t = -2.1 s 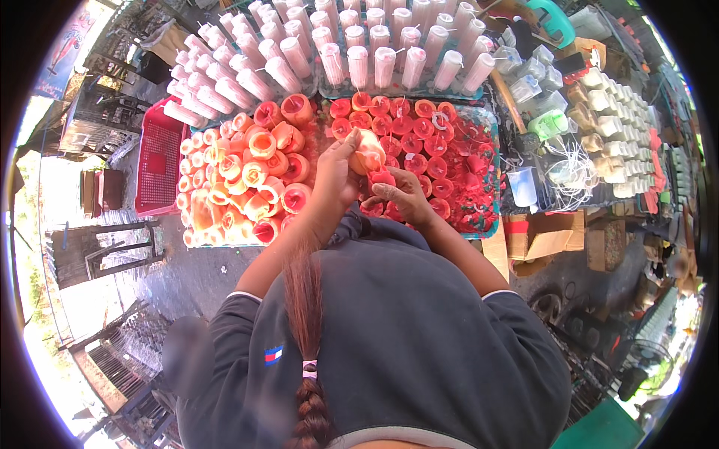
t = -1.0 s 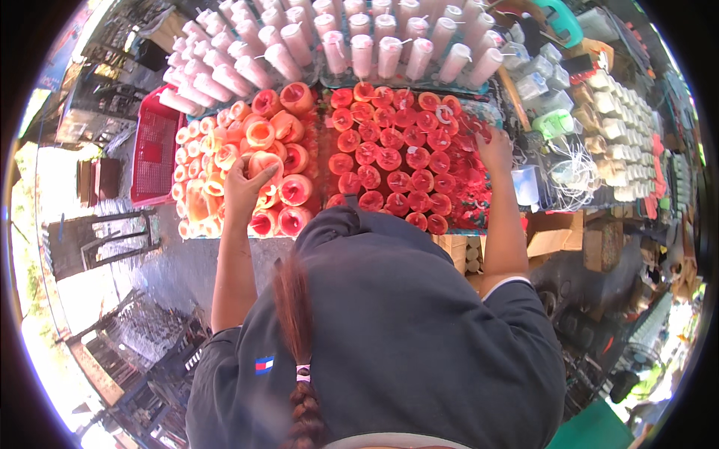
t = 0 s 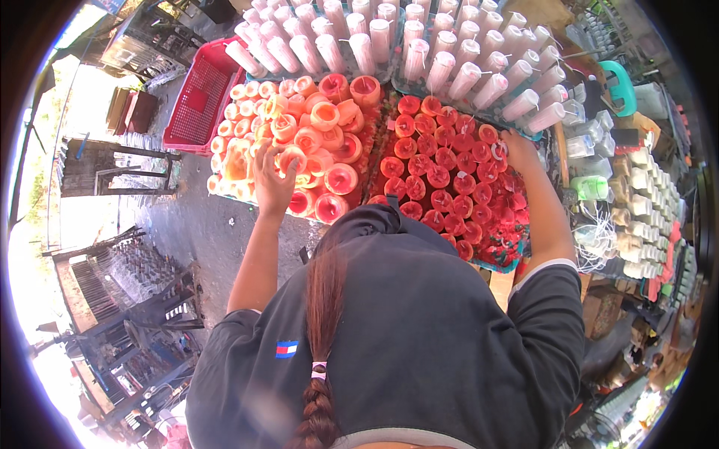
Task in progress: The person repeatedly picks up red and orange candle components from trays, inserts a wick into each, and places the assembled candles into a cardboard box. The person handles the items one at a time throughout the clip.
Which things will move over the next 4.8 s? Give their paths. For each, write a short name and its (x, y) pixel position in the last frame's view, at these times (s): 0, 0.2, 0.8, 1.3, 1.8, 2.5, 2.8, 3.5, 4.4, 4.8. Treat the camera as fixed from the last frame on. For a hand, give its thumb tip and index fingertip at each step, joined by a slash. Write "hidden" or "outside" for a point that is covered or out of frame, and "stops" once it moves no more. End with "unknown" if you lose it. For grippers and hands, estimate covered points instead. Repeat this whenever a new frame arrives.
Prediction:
orange rubber candle mold: (500, 148) (520, 160) (503, 194) (480, 200) (470, 199) (433, 159) (432, 165) (432, 175) (453, 158) (442, 166)
small red candle: hidden hidden hidden hidden (472, 201) (434, 157) (432, 161) (429, 176) (455, 157) (444, 163)
left hand: (297, 161)/(281, 150) (301, 167)/(281, 152) (249, 135)/(237, 133) (259, 151)/(257, 143) (250, 167)/(249, 153) (440, 162)/(434, 145) (434, 160)/(432, 153) (435, 180)/(429, 165) (445, 154)/(452, 143) (442, 158)/(452, 158)
right hand: (507, 153)/(505, 136) (513, 167)/(528, 153) (498, 199)/(512, 186) (471, 208)/(491, 190) (457, 203)/(482, 184) (453, 162)/(443, 152) (445, 166)/(441, 151) (451, 162)/(433, 167) (453, 166)/(461, 147) (488, 167)/(462, 145)

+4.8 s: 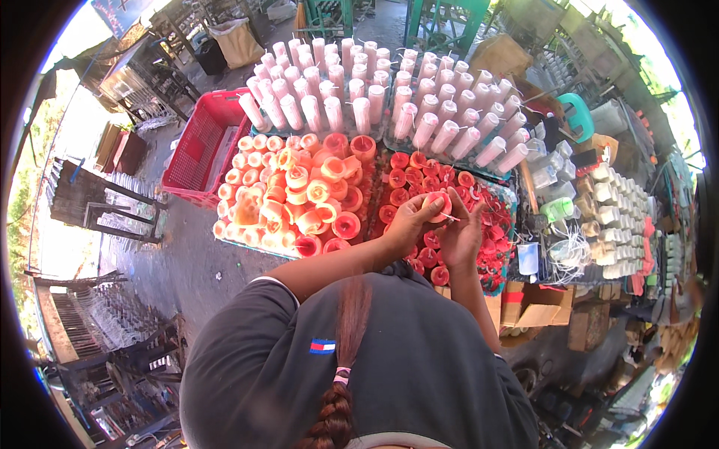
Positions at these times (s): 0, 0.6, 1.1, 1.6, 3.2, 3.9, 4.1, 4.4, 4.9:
orange rubber candle mold: (437, 205) (433, 210) (433, 209) (436, 216) (428, 197) (430, 201) (429, 194) (429, 200) (380, 138)
small red candle: (438, 203) (441, 207) (440, 214) hidden (429, 210) (436, 219) (432, 214) (432, 226) (440, 245)
left hand: (437, 198)/(444, 199) (442, 215)/(430, 208) (439, 216)/(432, 203) (444, 217)/(443, 209) (416, 179)/(426, 190) (438, 207)/(433, 197) (435, 196)/(428, 190) (428, 186)/(426, 187) (361, 121)/(376, 124)
right hand: (473, 202)/(450, 188) (456, 207)/(440, 206) (458, 209)/(443, 197) (453, 212)/(441, 206) (443, 206)/(445, 205) (446, 205)/(432, 213) (435, 211)/(422, 213) (426, 225)/(422, 216) (440, 242)/(431, 240)

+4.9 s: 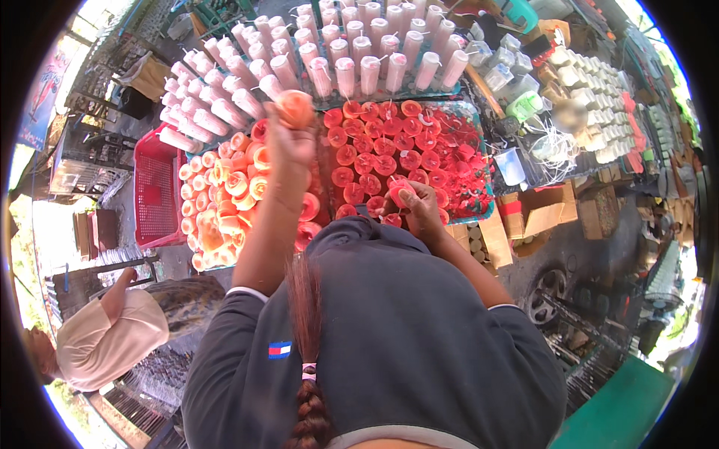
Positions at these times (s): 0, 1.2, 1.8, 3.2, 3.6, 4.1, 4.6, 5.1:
orange rubber candle mold: (294, 109) (254, 206) (252, 209) hidden hidden hidden hidden hidden
orange rubber candle mold: hidden hidden (430, 123) (376, 142) (362, 146) (375, 152) (384, 138) (365, 140)
small red candle: hidden hidden hidden (379, 142) (360, 144) (375, 154) (385, 137) (362, 138)
left hand: (267, 102)/(285, 97) (261, 208)/(251, 199) (262, 215)/(244, 202) (378, 146)/(369, 138) (363, 141)/(362, 138) (388, 161)/(382, 146) (381, 149)/(369, 134) (365, 135)/(375, 133)
right hand: (399, 190)/(389, 191) (428, 121)/(437, 112) (420, 133)/(419, 119) (398, 129)/(376, 130) (376, 141)/(367, 133) (386, 140)/(377, 148) (390, 133)/(385, 124) (382, 138)/(375, 124)

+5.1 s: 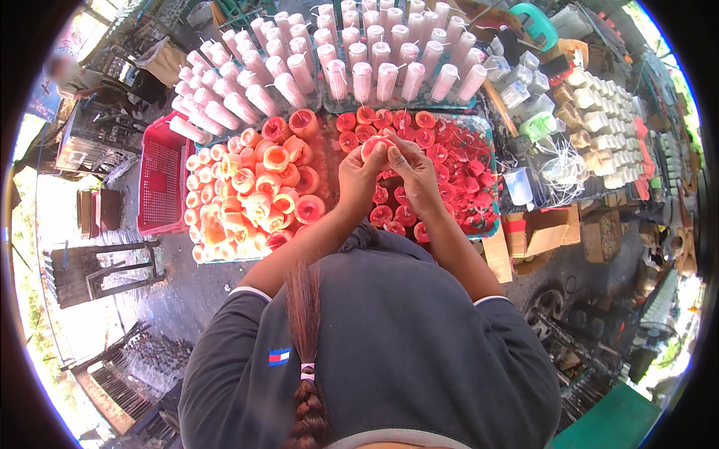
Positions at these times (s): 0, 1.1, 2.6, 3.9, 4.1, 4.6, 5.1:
orange rubber candle mold: (376, 149) (388, 171) (379, 143) (386, 161) (381, 162) (277, 131) (281, 196)
small red candle: (374, 147) (389, 170) (379, 157) (393, 181) (385, 192) (431, 188) (482, 166)
left hand: (378, 144)/(387, 143) (392, 177)/(386, 172) (354, 133)/(370, 134) (386, 149)/(382, 151) (367, 137)/(370, 144) (264, 117)/(267, 120) (296, 199)/(278, 192)
right hand: (394, 149)/(388, 134) (400, 158)/(385, 159) (394, 153)/(392, 140) (387, 187)/(380, 182) (380, 197)/(374, 184) (422, 195)/(428, 190) (484, 167)/(488, 149)

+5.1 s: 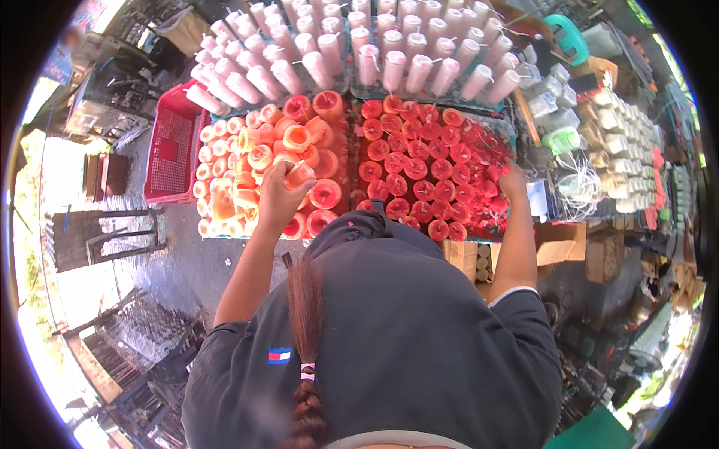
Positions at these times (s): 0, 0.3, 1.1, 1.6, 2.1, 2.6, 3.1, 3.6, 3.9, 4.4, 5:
orange rubber candle mold: (298, 177) (274, 170) (261, 140) (265, 119) hidden hidden hidden hidden hidden hidden hidden
small red candle: (500, 171) (471, 132) hidden hidden hidden hidden hidden hidden hidden hidden hidden
orange rubber candle mold: (452, 117) (452, 117) (450, 112) (465, 103) (461, 119) (460, 141) (428, 145) (409, 149) (417, 153) (406, 149) (401, 146)
small red candle: hidden hidden hidden hidden hidden hidden (445, 151) (415, 152) (418, 152) (403, 149) (398, 147)
left hand: (313, 182)/(294, 173) (286, 171)/(266, 162) (272, 128)/(259, 126) (274, 111)/(268, 119) (273, 104)/(268, 109) (273, 142)/(268, 125) (279, 109)/(278, 107) (415, 149)/(411, 136) (407, 145)/(411, 138) (391, 134)/(399, 141) (382, 136)/(396, 133)
right hand: (503, 172)/(508, 155) (469, 136)/(472, 115) (441, 113)/(447, 110) (473, 101)/(474, 99) (473, 118)/(475, 113) (475, 140)/(479, 133) (456, 146)/(449, 128) (430, 142)/(420, 128) (442, 139)/(420, 131) (424, 143)/(410, 133) (410, 148)/(412, 129)

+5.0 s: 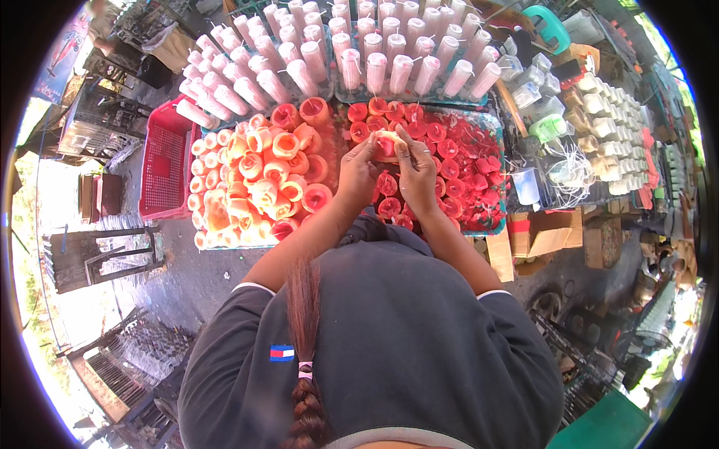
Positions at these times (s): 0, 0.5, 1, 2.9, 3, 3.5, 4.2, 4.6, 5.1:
orange rubber candle mold: (386, 143) (386, 150) (391, 158) (264, 145) (250, 148) (209, 181) hidden hidden hidden
small red candle: (385, 147) (387, 162) (398, 175) (485, 166) (482, 167) (482, 167) (481, 167) (487, 164) (506, 174)
left hand: (369, 137)/(383, 133) (367, 133)/(384, 137) (394, 153)/(395, 155) (264, 140)/(260, 133) (253, 144)/(239, 140) (202, 174)/(204, 181) (206, 169)/(205, 182) (186, 165)/(187, 172) (226, 154)/(223, 145)
right hand: (397, 146)/(398, 128) (403, 148)/(399, 146) (405, 154)/(394, 157) (480, 168)/(491, 149) (474, 171)/(487, 148) (474, 176)/(487, 152) (475, 175)/(491, 156) (478, 166)/(492, 154) (498, 166)/(510, 169)

